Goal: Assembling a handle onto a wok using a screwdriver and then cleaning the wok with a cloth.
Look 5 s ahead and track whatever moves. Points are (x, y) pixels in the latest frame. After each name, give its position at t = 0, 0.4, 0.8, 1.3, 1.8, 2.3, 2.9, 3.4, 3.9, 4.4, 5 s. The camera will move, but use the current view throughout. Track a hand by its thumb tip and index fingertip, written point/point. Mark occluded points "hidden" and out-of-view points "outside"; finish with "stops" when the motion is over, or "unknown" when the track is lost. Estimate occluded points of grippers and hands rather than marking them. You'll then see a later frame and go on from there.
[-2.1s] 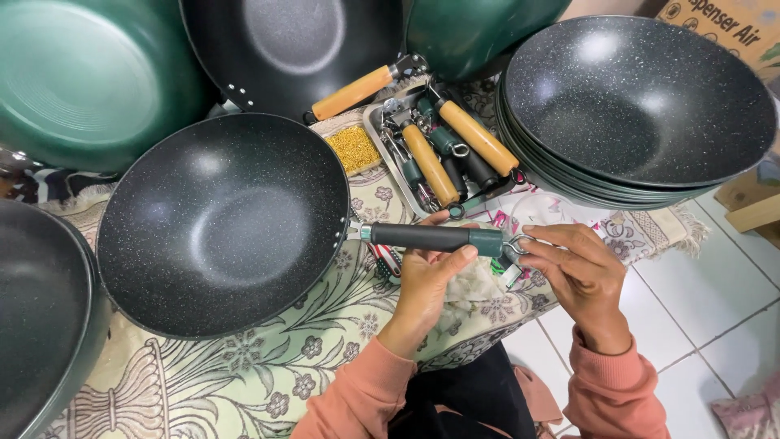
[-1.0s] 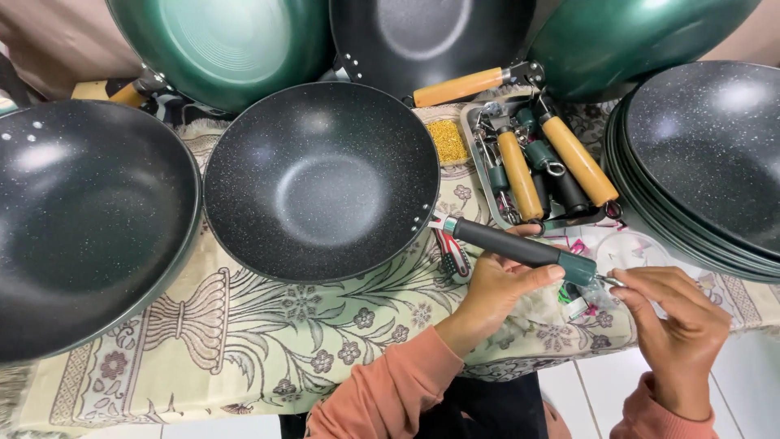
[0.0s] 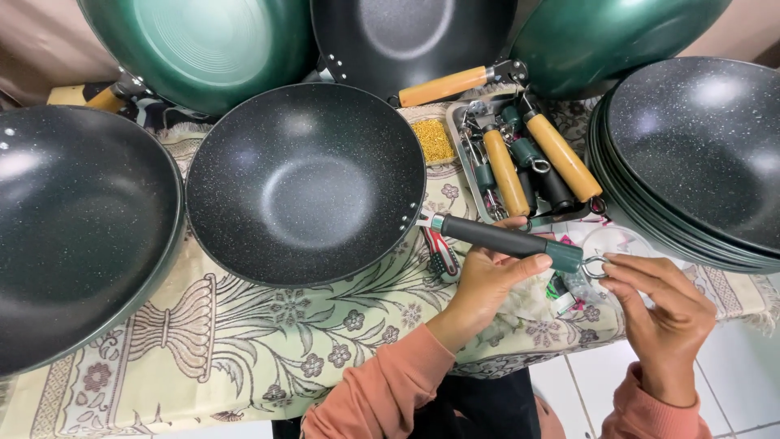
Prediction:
left hand: (541, 265)/(526, 220) (542, 256)/(530, 215) (547, 256)/(532, 214) (546, 257)/(534, 213) (550, 264)/(541, 226) stops
right hand: (601, 281)/(609, 271) (598, 257)/(589, 258) (592, 274)/(604, 254) (590, 268)/(595, 254) (586, 263)/(595, 243) (609, 251)/(592, 265) (604, 250)/(602, 241) (600, 260)/(604, 244) (588, 264)/(595, 251) (588, 264)/(597, 253) (596, 260)/(602, 246)

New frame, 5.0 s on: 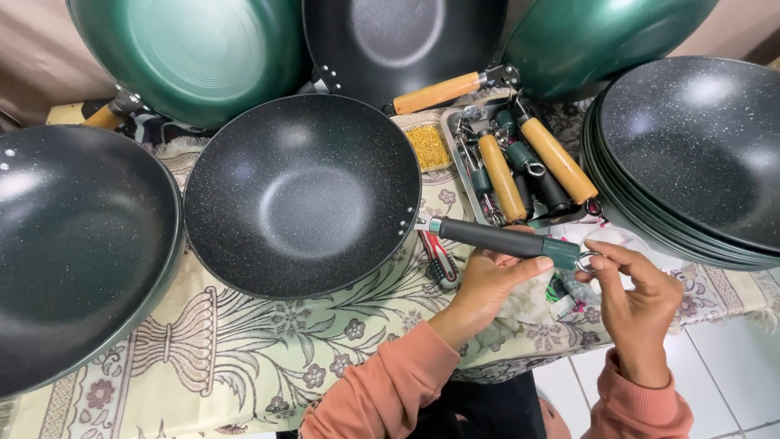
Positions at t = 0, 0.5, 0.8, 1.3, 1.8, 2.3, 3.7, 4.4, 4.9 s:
metal ring-head screw: (589, 261) (589, 256) (587, 255) (587, 261) (587, 262) (591, 262) (584, 315) (526, 396) outside
left hand: (542, 268)/(533, 232) (542, 268)/(533, 231) (542, 268)/(534, 232) (543, 268)/(535, 234) (543, 267)/(533, 232) (543, 267)/(533, 232) (451, 258)/(462, 242) (338, 354)/(367, 331) (389, 353)/(403, 291)
right hand: (590, 258)/(595, 244) (587, 257)/(597, 241) (580, 274)/(589, 263) (593, 259)/(601, 242) (591, 255)/(596, 235) (562, 267)/(591, 235) (543, 327)/(552, 286) (445, 300)/(443, 269) (478, 276)/(485, 240)

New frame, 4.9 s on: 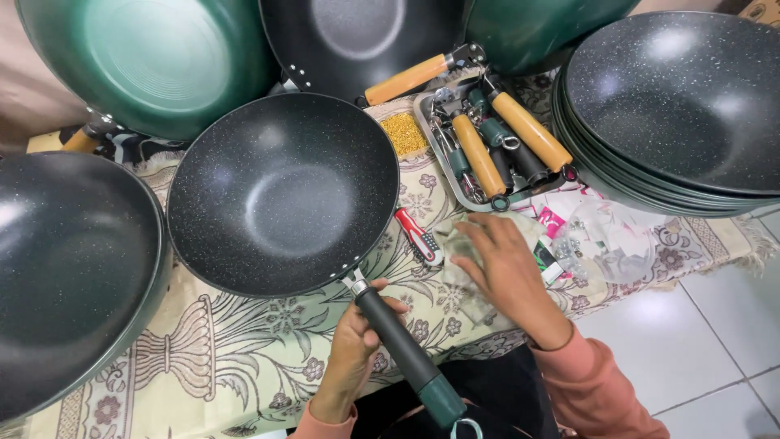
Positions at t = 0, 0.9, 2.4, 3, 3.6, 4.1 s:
pale green cloth: (469, 266) (446, 278) (438, 283) stops
small green-black tag with white back: (546, 261) (546, 261) (509, 236) (446, 228) stops
left hand: (370, 339)/(384, 280) (465, 283)/(466, 230) (451, 237)/(461, 219) (435, 219)/(443, 220) (436, 218)/(439, 222) (434, 226)/(438, 225)
right hand: (453, 257)/(456, 221) (469, 253)/(465, 239) (519, 239)/(514, 225) (457, 219)/(453, 208) (408, 136)/(403, 130) (403, 124)/(406, 124)

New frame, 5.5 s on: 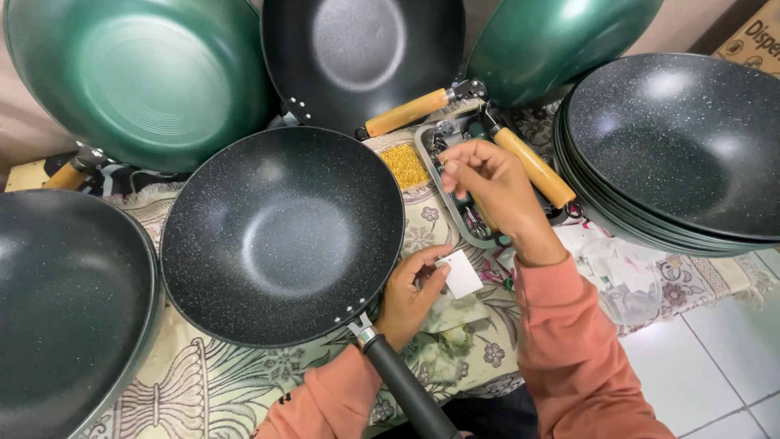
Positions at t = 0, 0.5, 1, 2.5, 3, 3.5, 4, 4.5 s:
small gold bead chain: (441, 167) (443, 258) (457, 245) (466, 264) (460, 271) stops
left hand: (449, 271)/(449, 250) (449, 269)/(450, 249) (447, 266)/(451, 247) (456, 276)/(456, 260) stops
right hand: (447, 166)/(444, 159) (449, 261)/(447, 255) (463, 247)/(465, 244) (480, 262)/(479, 260) (467, 272)/(462, 274) (467, 274)/(460, 279) (464, 276)/(462, 273) (464, 275)/(466, 268)

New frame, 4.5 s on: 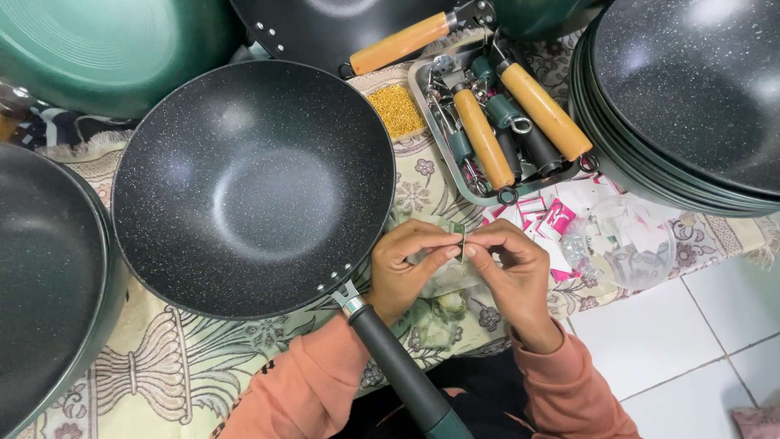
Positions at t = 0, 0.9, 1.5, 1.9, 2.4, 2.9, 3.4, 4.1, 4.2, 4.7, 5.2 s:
metal ring-head screw: hidden hidden hidden hidden hidden hidden hidden outside outside (579, 302) (588, 306)
small green-black tag with white back: (459, 243) (462, 244) (455, 249) (450, 245) (455, 248) (452, 264) (463, 288) (469, 300) (470, 302) (475, 312) (457, 332)
small gold bead chain: (461, 245) (462, 245) (459, 242) (450, 235) (461, 242) (447, 247) (466, 281) (474, 288) (475, 289) (482, 294) (458, 323)
left hand: (458, 247)/(458, 235) (460, 248)/(460, 238) (449, 240)/(451, 236) (425, 230)/(429, 227) (450, 239)/(449, 235) (431, 233)/(435, 228) (443, 274)/(446, 270) (407, 431)/(406, 425) (409, 426)/(413, 413) (475, 302)/(473, 303) (447, 323)/(432, 306)
right hand: (463, 246)/(465, 239) (466, 252)/(468, 242) (464, 250)/(467, 238) (471, 246)/(471, 236) (478, 245)/(479, 233) (473, 261)/(470, 251) (491, 287)/(483, 277) (441, 361)/(429, 357) (443, 360)/(429, 354) (493, 282)/(496, 263) (470, 335)/(474, 325)

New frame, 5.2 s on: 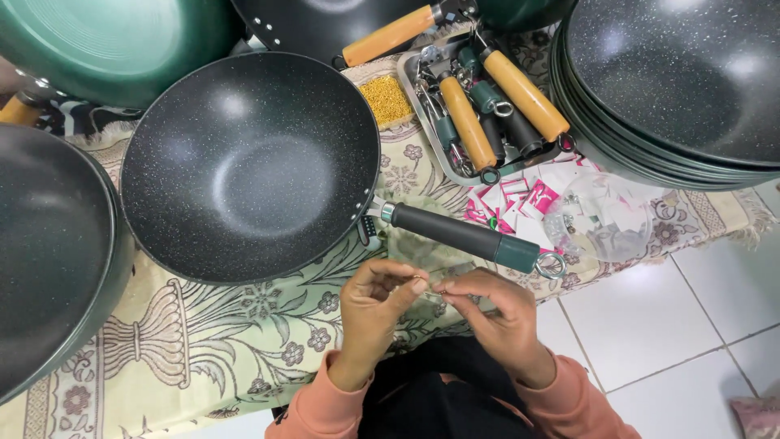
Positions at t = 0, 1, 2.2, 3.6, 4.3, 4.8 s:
metal ring-head screw: (550, 265) (550, 265) (555, 271) (539, 311) hidden hidden
small green-black tag with white back: (431, 296) hidden hidden (532, 342) (527, 339) (530, 345)
small gold bead chain: (433, 288) (479, 296) (547, 280) (530, 322) (531, 314) (536, 321)
left hand: (423, 289)/(409, 273) (469, 304)/(458, 272) (543, 288)/(539, 239) (525, 334)/(515, 304) (524, 317)/(511, 310) (529, 321)/(527, 325)
right hand: (444, 299)/(447, 288) (482, 303)/(493, 294) (551, 288)/(557, 268) (539, 342)/(538, 335) (529, 326)/(558, 317) (528, 335)/(570, 332)

